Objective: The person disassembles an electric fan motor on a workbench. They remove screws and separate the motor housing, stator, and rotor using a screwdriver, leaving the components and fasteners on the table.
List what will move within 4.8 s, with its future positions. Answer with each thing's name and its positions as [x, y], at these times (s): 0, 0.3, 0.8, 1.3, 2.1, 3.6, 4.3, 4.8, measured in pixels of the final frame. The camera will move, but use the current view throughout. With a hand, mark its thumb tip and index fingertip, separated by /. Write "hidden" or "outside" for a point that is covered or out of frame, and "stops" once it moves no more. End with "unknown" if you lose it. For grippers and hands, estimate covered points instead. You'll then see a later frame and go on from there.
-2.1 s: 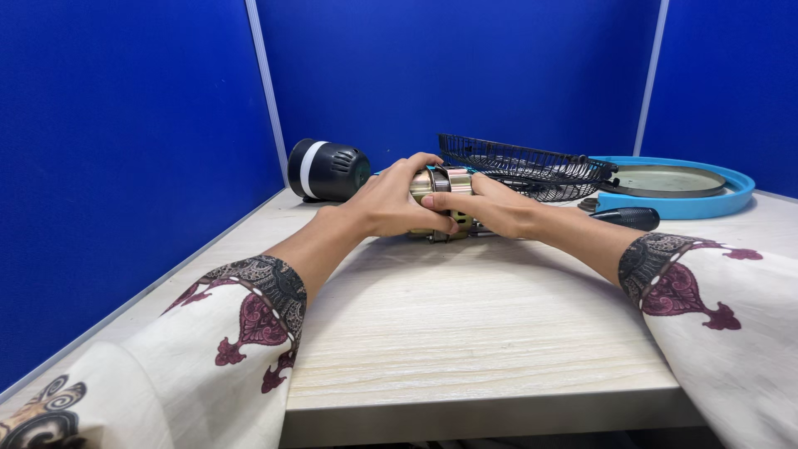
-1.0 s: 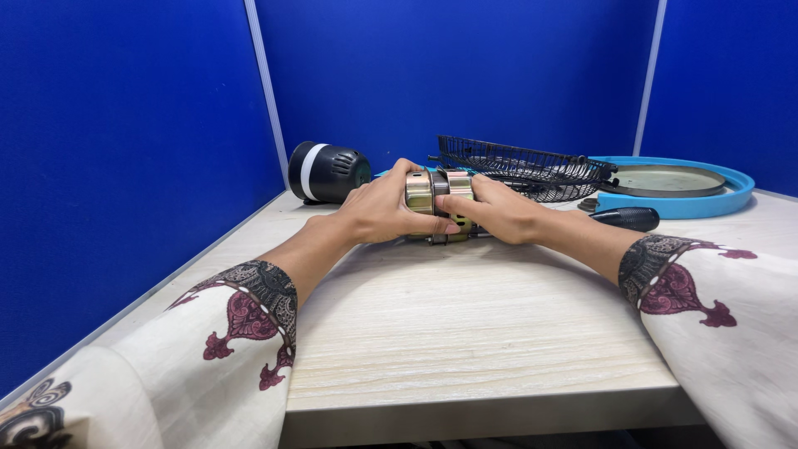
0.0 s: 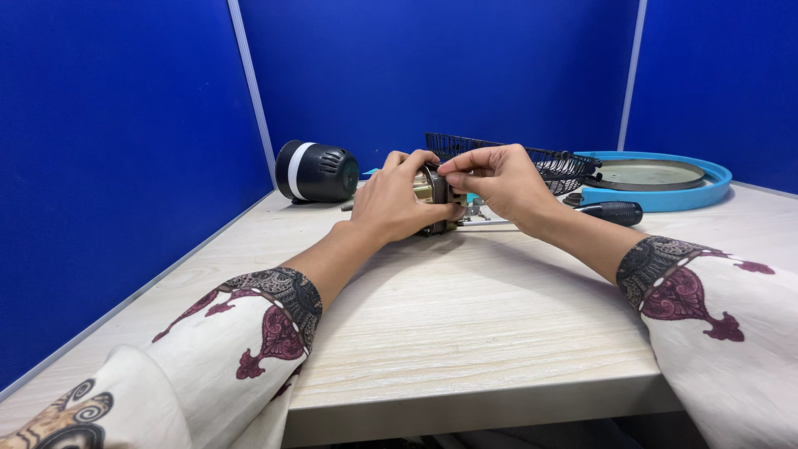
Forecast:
metal fan motor: [431, 200] [432, 201] [431, 199] [430, 199] [433, 200] [425, 199] [425, 200] [415, 201]
left hand: [462, 219]/[435, 168] [458, 218]/[436, 166] [457, 217]/[433, 164] [459, 218]/[433, 164] [459, 217]/[432, 168] [461, 207]/[425, 168] [431, 232]/[449, 162] [424, 221]/[436, 162]
right hand: [450, 180]/[443, 171] [453, 177]/[456, 169] [486, 212]/[492, 209] [499, 204]/[494, 197] [460, 170]/[470, 168] [449, 172]/[486, 152] [452, 167]/[472, 151] [498, 186]/[498, 179]

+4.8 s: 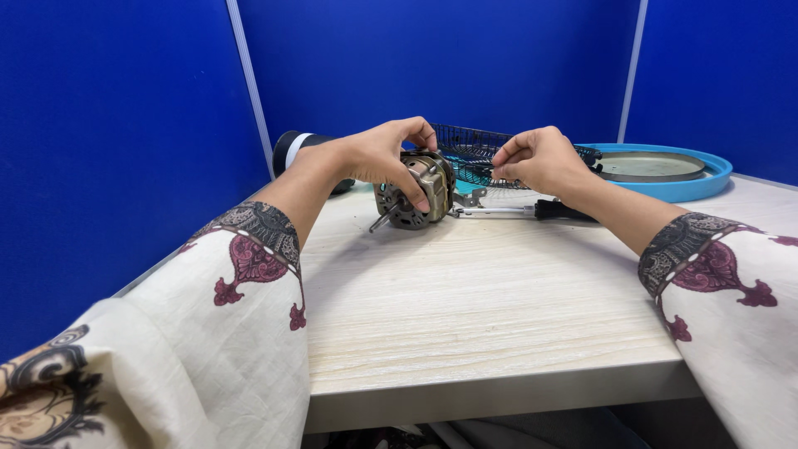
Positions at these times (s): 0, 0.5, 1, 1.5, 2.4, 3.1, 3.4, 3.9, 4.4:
small silver screw: hidden [475, 203] [474, 200] [426, 170] [426, 164] [427, 165] [424, 164] hidden hidden
left hand: [424, 212]/[437, 151] [420, 207]/[414, 159] stops
right hand: [499, 177]/[499, 169] [493, 196]/[489, 191] [478, 205]/[482, 202] [432, 172]/[431, 165] [430, 165]/[430, 164] [432, 165]/[447, 152] [431, 168]/[429, 158] [431, 170]/[426, 164] [433, 172]/[424, 164]

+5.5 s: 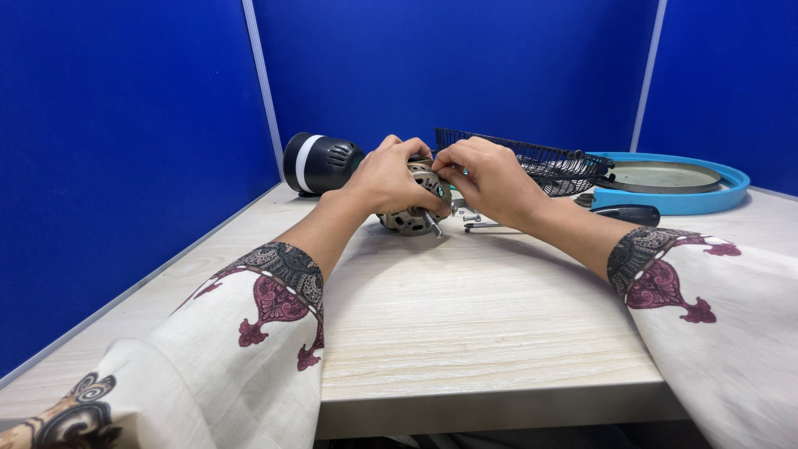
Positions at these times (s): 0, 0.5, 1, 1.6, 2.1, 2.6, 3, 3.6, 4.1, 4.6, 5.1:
small silver screw: hidden hidden hidden [439, 177] [437, 173] [439, 169] [442, 165] [445, 160] [433, 172] [426, 167] [438, 165]
left hand: [443, 216]/[428, 165] [446, 216]/[428, 164] [445, 216]/[426, 162] [444, 216]/[425, 165] [444, 216]/[425, 164] [447, 217]/[426, 164] [448, 218]/[428, 164] [453, 205]/[423, 151] [433, 187]/[393, 152] [431, 213]/[390, 152] [407, 213]/[398, 191]
right hand: [444, 173]/[439, 166] [447, 171]/[438, 166] [444, 174]/[436, 166] [455, 185]/[445, 176] [441, 174]/[446, 178] [442, 172]/[449, 183] [441, 169]/[449, 172] [449, 159]/[445, 150] [438, 169]/[437, 158] [439, 171]/[433, 163] [444, 165]/[438, 157]

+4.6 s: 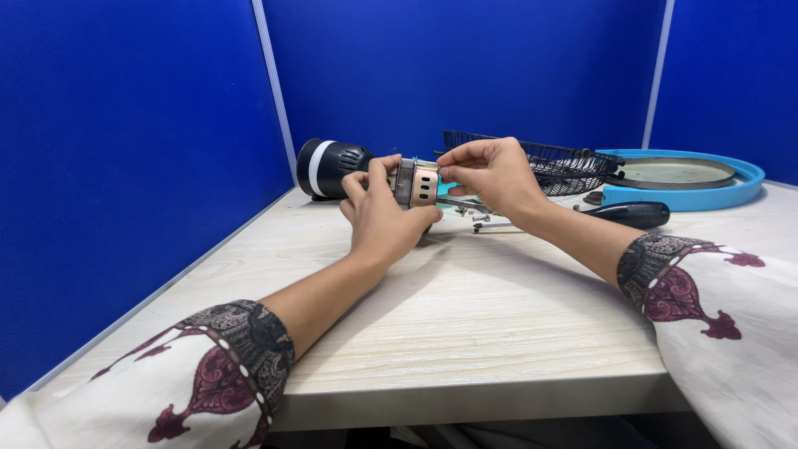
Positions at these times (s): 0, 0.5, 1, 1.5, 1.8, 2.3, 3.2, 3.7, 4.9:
metal fan motor: [409, 191] [424, 203] stops
small silver screw: [434, 168] [445, 167] [438, 179] [438, 177] [441, 178] [442, 180] stops
left hand: [439, 214]/[398, 155] [415, 214]/[406, 193] [418, 172]/[430, 156] [411, 179]/[429, 146] [417, 178]/[427, 151] [421, 179]/[431, 158] stops
right hand: [447, 173]/[441, 165] [451, 167]/[446, 159] [447, 184]/[443, 176] [447, 182]/[445, 174] [452, 178]/[448, 169] [453, 181]/[446, 175] [457, 184]/[460, 165] [451, 178]/[458, 162] [456, 181]/[470, 154]

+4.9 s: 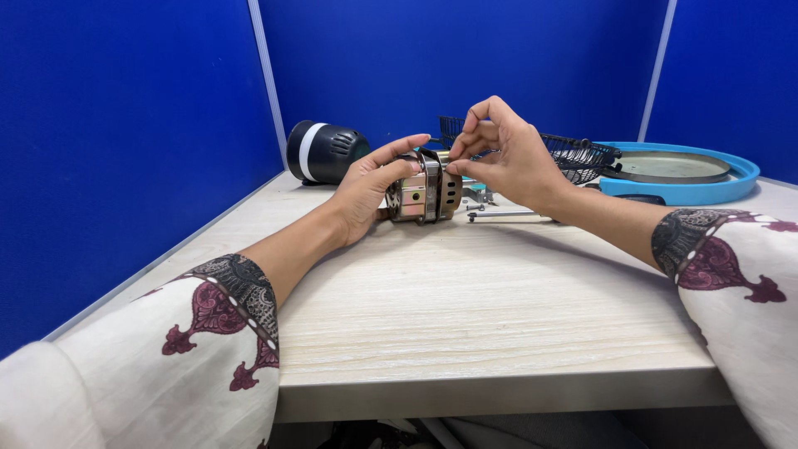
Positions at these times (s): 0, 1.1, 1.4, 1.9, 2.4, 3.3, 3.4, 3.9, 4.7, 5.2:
small silver screw: [445, 166] [438, 164] [443, 152] [447, 153] [448, 155] [446, 155] [446, 156] [456, 149] [445, 150] [444, 155]
left hand: [417, 165]/[428, 141] [413, 167]/[423, 153] [419, 155]/[428, 140] [420, 156]/[429, 145] [427, 152]/[429, 147] [429, 154]/[426, 147] [429, 153]/[426, 146] [420, 157]/[426, 147] [418, 161]/[436, 143] [424, 151]/[440, 146]
right hand: [455, 164]/[469, 135] [451, 166]/[456, 154] [452, 153]/[464, 136] [456, 151]/[472, 136] [455, 157]/[466, 134] [452, 161]/[451, 155] [452, 164]/[449, 153] [465, 155]/[459, 150] [450, 157]/[450, 148] [451, 162]/[450, 147]

